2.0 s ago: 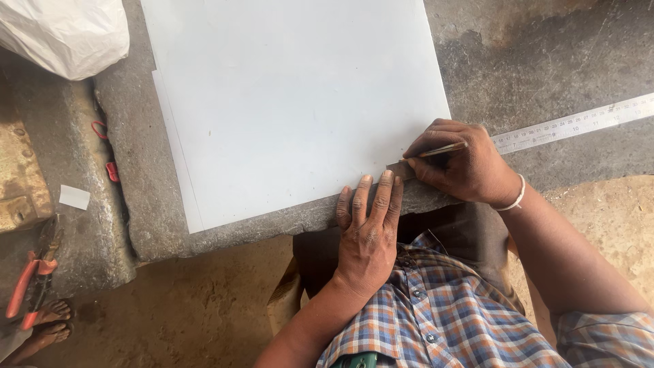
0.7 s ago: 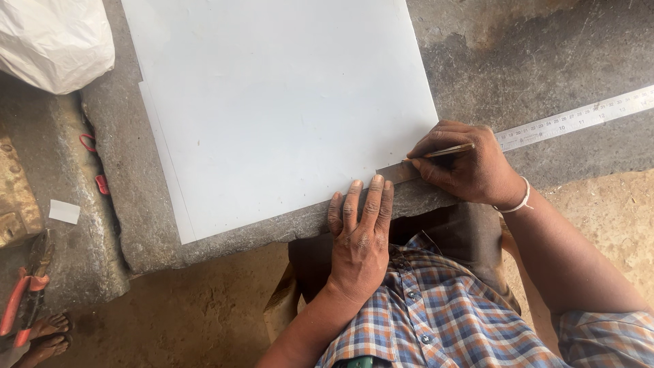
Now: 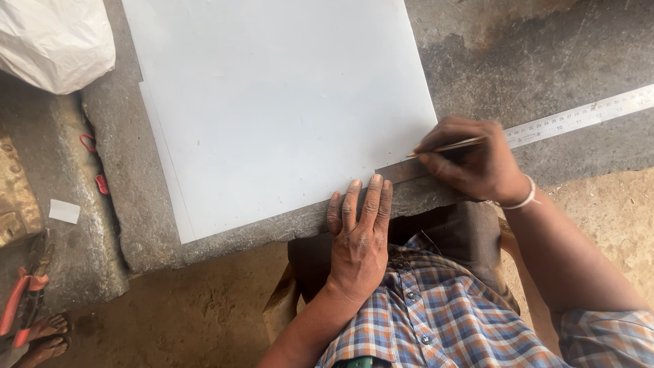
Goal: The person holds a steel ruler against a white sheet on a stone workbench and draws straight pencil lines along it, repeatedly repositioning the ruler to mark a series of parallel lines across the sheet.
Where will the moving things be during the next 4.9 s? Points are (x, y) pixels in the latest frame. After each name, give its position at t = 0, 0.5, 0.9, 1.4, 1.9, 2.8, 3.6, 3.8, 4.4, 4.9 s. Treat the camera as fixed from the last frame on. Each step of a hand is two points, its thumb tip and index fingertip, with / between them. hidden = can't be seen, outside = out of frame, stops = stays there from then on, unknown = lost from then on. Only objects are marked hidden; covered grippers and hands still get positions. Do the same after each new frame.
large white sheet: (283, 82) (283, 82) (283, 82) (283, 82) (283, 82) (283, 82) (283, 82) (283, 82) (298, 77) (323, 128)
long steel ruler: (599, 111) (599, 111) (599, 111) (599, 111) (599, 111) (599, 111) (651, 122) (653, 123) (631, 127) (589, 150)
pencil: (450, 146) (457, 149) (456, 150) (472, 144) (475, 144) (473, 145) (499, 156) (502, 167) (514, 167) (563, 187)
left hand: (375, 220)/(385, 185) (382, 220)/(385, 185) (381, 219)/(386, 184) (378, 217)/(386, 183) (380, 218)/(387, 183) (379, 218)/(386, 184) (394, 232)/(382, 199) (429, 169)/(428, 150) (350, 138)/(334, 107) (352, 262)/(379, 228)
right hand: (419, 159)/(419, 153) (428, 160)/(431, 152) (426, 159)/(430, 151) (447, 153)/(446, 145) (445, 156)/(448, 147) (447, 155)/(449, 149) (465, 200)/(466, 162) (470, 204)/(480, 183) (479, 196)/(499, 178) (495, 196)/(511, 180)

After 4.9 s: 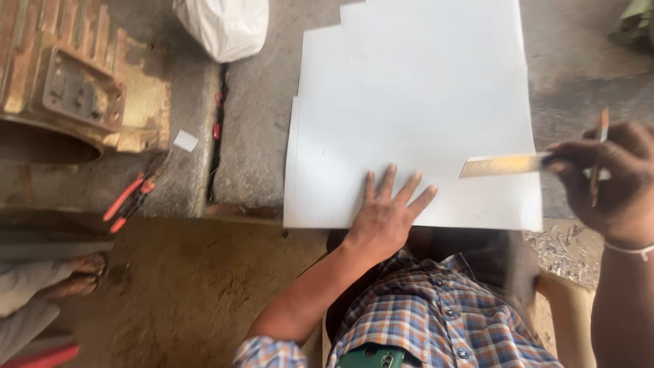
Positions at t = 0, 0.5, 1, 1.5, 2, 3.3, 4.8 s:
large white sheet: (412, 107) (397, 135) (403, 135) (482, 188) (466, 188) (394, 145) (408, 134)
long steel ruler: (628, 158) (635, 136) (647, 156) (577, 164) (550, 181) (465, 126) (457, 119)
pencil: (599, 156) (542, 130) (481, 176) (446, 153) (456, 164) (485, 132) (451, 116)
left hand: (411, 207)/(441, 181) (319, 223)/(336, 212) (415, 235)/(434, 202) (418, 279)/(445, 276) (390, 200)/(383, 179) (360, 185)/(346, 157) (361, 184)/(347, 157)
right hand: (542, 162)/(557, 150) (495, 143)/(499, 130) (449, 190)/(450, 178) (428, 159)/(425, 153) (433, 169)/(434, 161) (455, 144)/(472, 138) (435, 112)/(428, 100)

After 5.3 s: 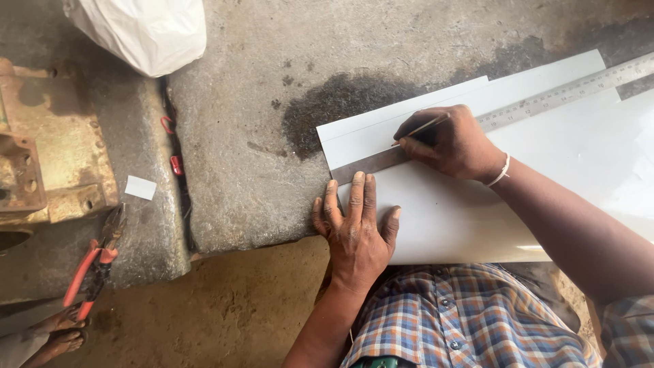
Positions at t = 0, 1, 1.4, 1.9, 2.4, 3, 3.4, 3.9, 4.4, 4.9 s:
long steel ruler: (526, 107) (526, 104) (526, 105) (532, 108) (507, 117) (534, 104) (533, 104) (539, 105) (549, 105) (580, 92)
pencil: (421, 130) (423, 128) (423, 129) (512, 113) (478, 136) (495, 124) (497, 123) (496, 125) (514, 116) (461, 112)
left hand: (399, 212)/(369, 179) (400, 209)/(369, 176) (400, 210)/(369, 177) (398, 211)/(368, 179) (371, 211)/(349, 186) (406, 201)/(391, 171) (404, 201)/(392, 170) (404, 203)/(392, 170) (405, 203)/(392, 171) (414, 197)/(401, 164)
right hand: (403, 143)/(401, 136) (404, 143)/(404, 136) (404, 143)/(403, 136) (483, 131)/(483, 106) (449, 159)/(454, 129) (466, 140)/(475, 126) (470, 140)/(478, 126) (467, 139)/(478, 125) (491, 122)/(496, 96) (439, 128)/(438, 120)

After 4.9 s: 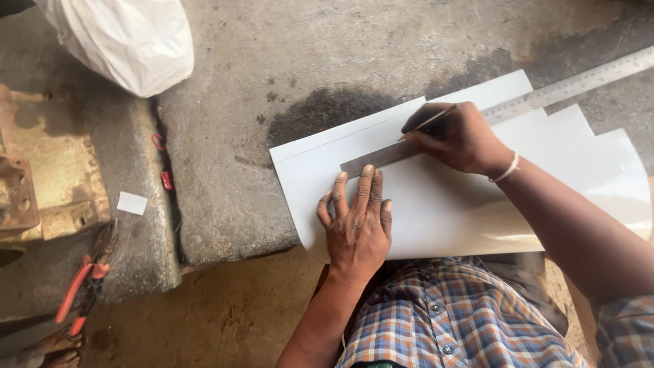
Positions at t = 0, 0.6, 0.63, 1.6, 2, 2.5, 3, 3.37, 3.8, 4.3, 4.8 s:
long steel ruler: (531, 101) (530, 98) (530, 98) (531, 100) (482, 115) (522, 116) (515, 106) (515, 106) (516, 106) (534, 103) (552, 91)
pencil: (427, 123) (431, 120) (431, 120) (442, 108) (462, 144) (466, 143) (469, 139) (467, 139) (467, 139) (443, 122) (458, 113)
left hand: (389, 204)/(376, 173) (392, 201)/(378, 172) (392, 201)/(378, 171) (391, 202)/(378, 172) (345, 220)/(334, 191) (399, 201)/(386, 174) (397, 201)/(390, 170) (397, 200)/(389, 169) (398, 200)/(389, 169) (403, 198)/(394, 164) (409, 192)/(396, 163)
right hand: (408, 138)/(407, 131) (412, 135)/(415, 129) (412, 135)/(415, 129) (419, 122)/(413, 121) (435, 161)/(433, 133) (439, 155)/(440, 135) (443, 144)/(446, 132) (441, 142)/(445, 132) (439, 141)/(444, 129) (421, 136)/(415, 127) (437, 126)/(440, 121)

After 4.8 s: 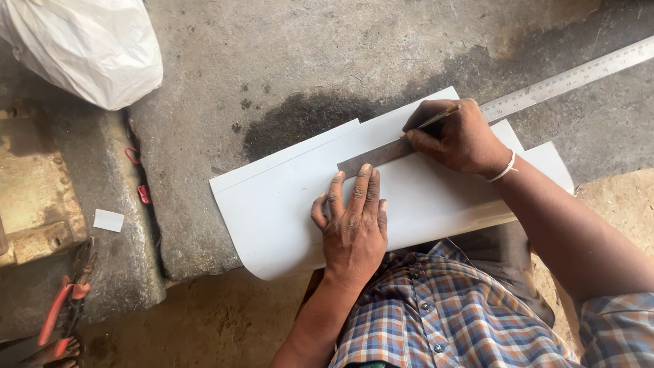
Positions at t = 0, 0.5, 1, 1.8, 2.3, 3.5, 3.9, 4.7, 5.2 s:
large white sheet: (388, 186) (388, 186) (388, 186) (383, 199) (421, 155) (410, 106) (419, 121) stops
long steel ruler: (523, 98) (524, 97) (526, 97) (601, 116) (645, 165) (433, 161) (415, 169) (403, 166) (397, 169)
pencil: (430, 122) (429, 121) (427, 124) (442, 135) (490, 160) (413, 165) (421, 170) (431, 166) (427, 167)
left hand: (384, 204)/(371, 175) (384, 204)/(372, 174) (384, 205)/(371, 176) (385, 216)/(359, 179) (363, 120)/(350, 87) (329, 251)/(307, 213) (316, 258)/(293, 224) (311, 254)/(292, 225) (308, 255)/(289, 225)
right hand: (410, 135)/(412, 130) (408, 136)/(411, 130) (409, 137)/(409, 131) (440, 162)/(439, 144) (474, 184)/(466, 173) (388, 180)/(389, 159) (398, 182)/(407, 170) (407, 178)/(418, 170) (403, 179)/(412, 169)

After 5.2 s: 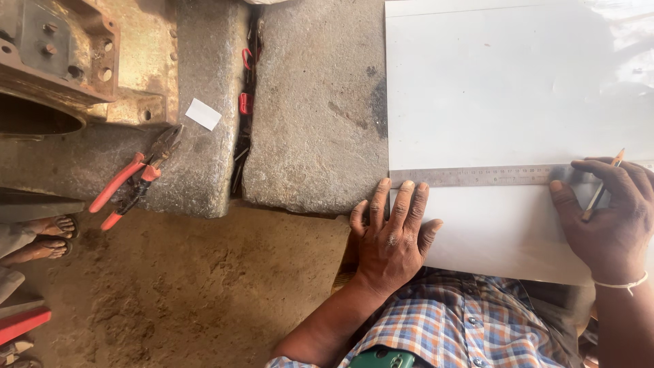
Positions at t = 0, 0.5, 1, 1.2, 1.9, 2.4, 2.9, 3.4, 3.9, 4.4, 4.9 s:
long steel ruler: (591, 173) (590, 172) (591, 173) (588, 173) (607, 177) outside outside outside outside outside (641, 176)
pencil: (604, 185) (604, 184) (603, 185) (602, 184) (605, 186) (632, 197) (536, 162) (533, 160) (531, 160) (633, 166) (624, 186)
left hand: (438, 226)/(423, 189) (437, 227)/(423, 189) (437, 229)/(421, 189) (434, 230)/(419, 191) (439, 230)/(426, 193) (454, 228)/(438, 190) (463, 226)/(447, 188) (461, 224)/(446, 186) (460, 223)/(445, 186) (460, 224)/(445, 187) (462, 231)/(439, 194)
right hand: (560, 188)/(581, 181) (559, 186)/(582, 183) (559, 186)/(582, 181) (557, 185)/(580, 181) (563, 189)/(586, 186) (596, 170)/(579, 158) (506, 169)/(505, 160) (502, 167)/(503, 162) (502, 167)/(502, 162) (601, 147)/(592, 137) (569, 200)/(593, 171)

